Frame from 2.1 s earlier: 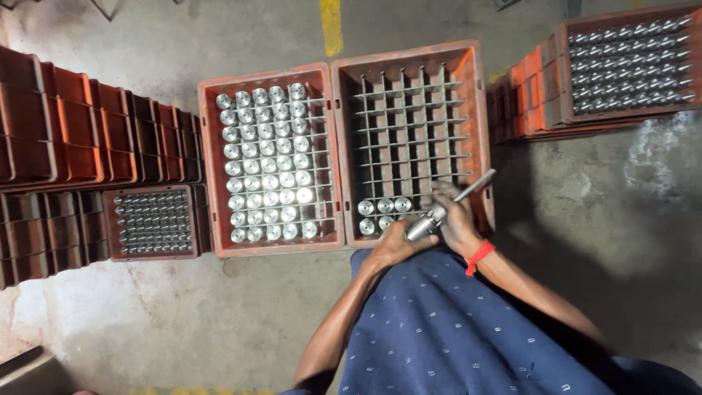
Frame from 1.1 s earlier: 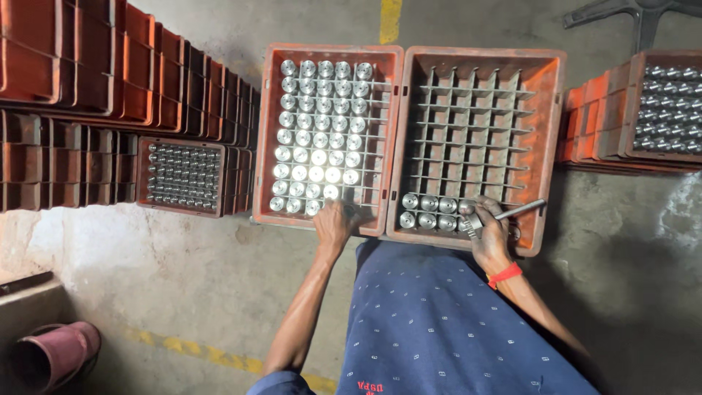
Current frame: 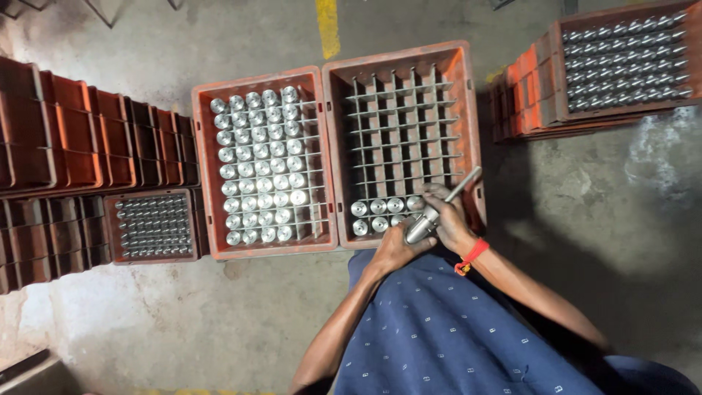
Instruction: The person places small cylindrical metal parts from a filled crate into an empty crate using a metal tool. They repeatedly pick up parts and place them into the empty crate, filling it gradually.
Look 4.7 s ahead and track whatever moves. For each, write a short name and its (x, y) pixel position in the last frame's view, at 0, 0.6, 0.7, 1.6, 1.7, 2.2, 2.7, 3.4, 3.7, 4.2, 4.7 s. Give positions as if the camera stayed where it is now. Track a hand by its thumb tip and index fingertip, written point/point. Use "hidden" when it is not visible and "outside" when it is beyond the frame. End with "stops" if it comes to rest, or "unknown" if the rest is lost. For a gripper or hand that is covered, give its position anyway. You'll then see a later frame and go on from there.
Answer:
metal tool with rod handle: (450, 196) (501, 203) (495, 208) (428, 195) (427, 195) (498, 189) (514, 205) (458, 208) (419, 190) (423, 192) (467, 192)
silver cylindrical metal part: (417, 229) (438, 201) (438, 201) (438, 201) (438, 201) (438, 201) (438, 201) hidden hidden hidden hidden
silver cylindrical metal part: (298, 197) (298, 197) (298, 197) (376, 222) (392, 229) (432, 218) (459, 199) stops
silver cylindrical metal part: (296, 180) (296, 180) (296, 180) (296, 180) (296, 180) (296, 180) (296, 180) (271, 185) (362, 218) (396, 230) (362, 192)
left hand: (432, 243)/(419, 219) (375, 225)/(377, 203) (333, 222)/(323, 197) (388, 228)/(377, 209) (402, 238)/(392, 217) (441, 229)/(428, 206) (396, 211)/(394, 197) (296, 193)/(288, 179) (376, 223)/(366, 207) (412, 242)/(402, 225) (356, 211)/(363, 189)
right hand: (427, 195)/(425, 187) (476, 193)/(476, 186) (471, 198)/(471, 192) (402, 194)/(400, 186) (401, 193)/(400, 186) (475, 180)/(474, 170) (491, 193)/(490, 186) (433, 205)/(429, 198) (393, 190)/(391, 181) (398, 197)/(394, 191) (444, 182)/(444, 176)

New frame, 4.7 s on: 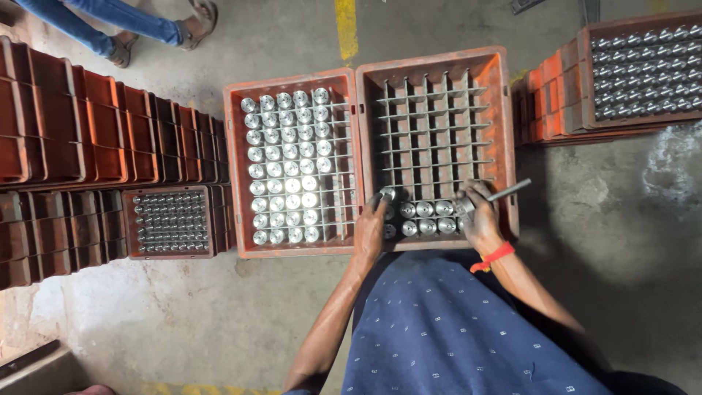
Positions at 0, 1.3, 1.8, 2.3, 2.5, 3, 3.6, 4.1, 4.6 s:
metal tool with rod handle: (490, 197) (445, 201) (491, 186) (485, 211) (477, 213) (454, 201) (464, 191) (500, 201) (481, 213)
silver cylindrical metal part: (324, 165) (412, 230) (405, 194) stops
silver cylindrical metal part: (324, 147) (324, 147) (324, 147) (324, 147) (326, 148) (377, 200) (430, 227) (423, 192) (423, 192)
left hand: (378, 214)/(386, 192) (422, 239)/(410, 216) (393, 212)/(401, 188) (334, 154)/(313, 136) (336, 156)/(319, 130) (395, 203)/(380, 192) (440, 239)/(429, 221) (388, 206)/(398, 184) (339, 130)/(320, 115)
right hand: (467, 187)/(468, 181) (415, 198)/(412, 194) (467, 176)/(467, 170) (462, 201)/(461, 194) (453, 205)/(451, 198) (428, 196)/(425, 188) (441, 189)/(438, 182) (477, 192)/(477, 184) (458, 204)/(456, 197)

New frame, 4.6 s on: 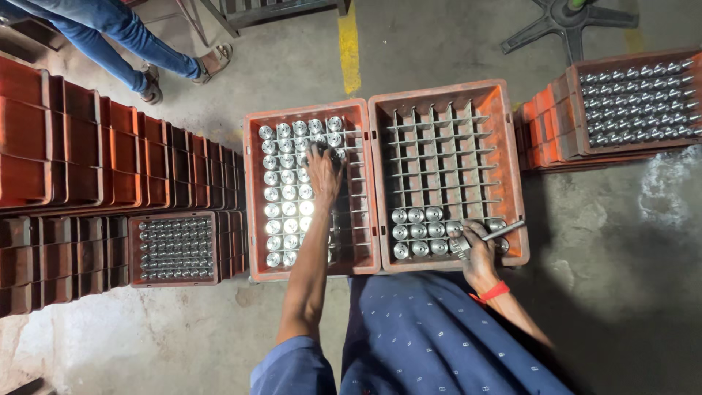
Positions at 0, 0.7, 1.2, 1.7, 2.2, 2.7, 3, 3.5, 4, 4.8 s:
metal tool with rod handle: (488, 236) (464, 217) (501, 211) (518, 229) (499, 248) (477, 222) (475, 217) (540, 208) (539, 237) (505, 245)
silver cylindrical metal part: (337, 156) (426, 247) (447, 236) (453, 212) stops
silver cylindrical metal part: (335, 139) (335, 139) (335, 139) (335, 139) (335, 140) (394, 220) (444, 249) (464, 228) (473, 210) (473, 210)
left hand: (348, 156)/(330, 142) (432, 257)/(426, 242) (452, 248)/(437, 226) (390, 215)/(393, 195) (346, 135)/(325, 126) (408, 225)/(400, 218) (454, 260)/(442, 236) (458, 248)/(447, 220) (381, 191)/(379, 177) (344, 143)/(331, 132)
right hand: (465, 227)/(462, 220) (436, 213)/(434, 206) (476, 203)/(476, 196) (493, 220)/(493, 213) (477, 237)/(475, 231) (451, 220)/(447, 211) (448, 216)/(445, 210) (511, 205)/(507, 198) (514, 229)/(510, 221) (481, 235)/(477, 227)

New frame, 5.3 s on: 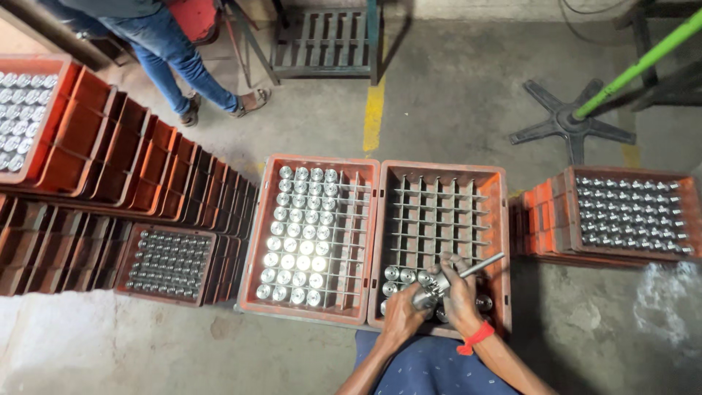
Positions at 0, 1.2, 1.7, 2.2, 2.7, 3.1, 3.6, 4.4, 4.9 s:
metal tool with rod handle: (467, 272) (542, 292) (514, 312) (518, 310) (500, 306) (503, 299) (479, 286) (501, 290) (484, 313)
silver cylindrical metal part: (424, 298) (474, 289) hidden hidden hidden hidden hidden hidden (484, 285)
silver cylindrical metal part: (316, 281) (316, 281) (330, 286) (344, 290) (358, 294) (401, 309) (435, 311) (398, 270) (392, 257)
left hand: (426, 309)/(424, 291) (455, 313)/(476, 286) (349, 285)/(341, 272) (332, 270)/(316, 260) (377, 296)/(370, 291) (415, 315)/(404, 301) (439, 321)/(436, 301) (400, 281)/(392, 259) (353, 286)/(343, 267)
right hand: (444, 264)/(443, 257) (520, 275)/(517, 267) (489, 304)/(485, 293) (492, 295)/(505, 282) (484, 289)/(483, 281) (488, 286)/(483, 283) (455, 277)/(454, 270) (478, 273)/(480, 268) (465, 300)/(464, 293)

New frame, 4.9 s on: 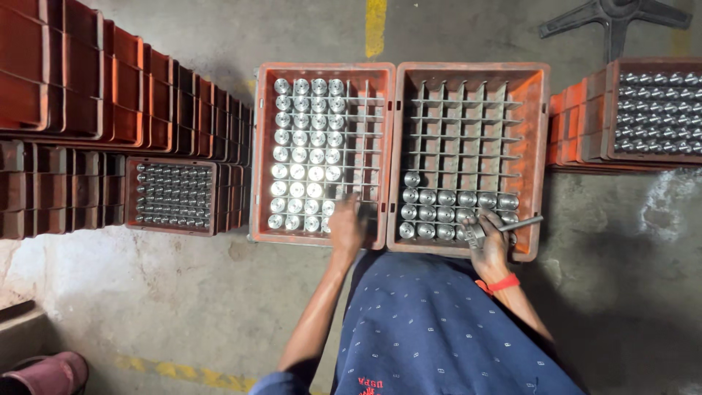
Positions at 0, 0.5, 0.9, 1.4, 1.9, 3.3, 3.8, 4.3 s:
metal tool with rod handle: (501, 228) (488, 227) (476, 206) (489, 204) (520, 214) (478, 210) (532, 201) (532, 224)
silver cylindrical metal part: (329, 207) (311, 208) (425, 229) (455, 236) (429, 180) stops
silver cylindrical metal part: (327, 225) (327, 225) (327, 225) (327, 225) (327, 225) (445, 231) (443, 187) (446, 180)
left hand: (365, 210)/(354, 191) (325, 218)/(312, 204) (430, 234)/(420, 215) (460, 253)/(449, 235) (400, 201)/(413, 176) (452, 244)/(439, 218) (418, 206)/(431, 173) (340, 183)/(326, 173)
right hand: (481, 217)/(481, 210) (463, 220)/(460, 214) (449, 200)/(447, 193) (464, 202)/(462, 196) (495, 203)/(497, 196) (452, 201)/(451, 195) (509, 189)/(509, 182) (526, 202)/(511, 208)

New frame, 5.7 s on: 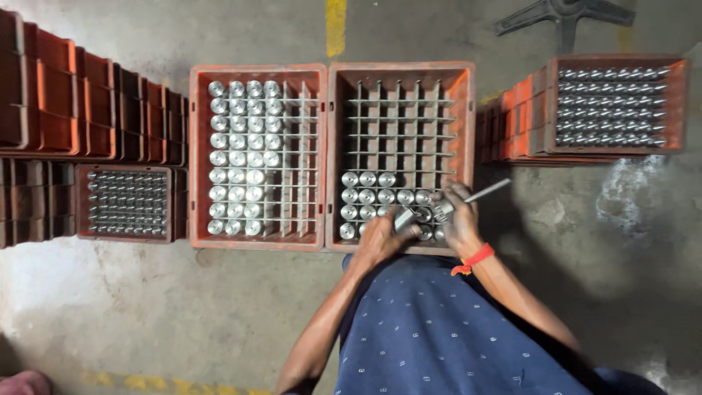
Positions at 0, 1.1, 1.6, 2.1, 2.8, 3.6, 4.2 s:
metal tool with rod handle: (471, 197) (454, 229) (421, 196) (464, 197) (485, 224) (423, 211) (440, 203)
silver cylindrical metal part: (404, 221) (405, 179) stops
silver cylindrical metal part: (272, 159) (263, 171) (376, 226) (405, 219) (426, 179) stops
silver cylindrical metal part: (272, 142) (272, 142) (272, 142) (272, 142) (272, 142) (332, 195) (404, 231)
left hand: (418, 232)/(401, 208) (278, 176)/(262, 165) (384, 236)/(380, 214) (416, 233)/(406, 213) (297, 165)/(282, 146) (358, 201)/(355, 195) (416, 247)/(408, 227)
right hand: (446, 190)/(445, 183) (431, 219)/(430, 212) (395, 192)/(393, 185) (439, 189)/(437, 182) (460, 213)/(460, 207) (398, 208)/(394, 201) (415, 201)/(413, 194)

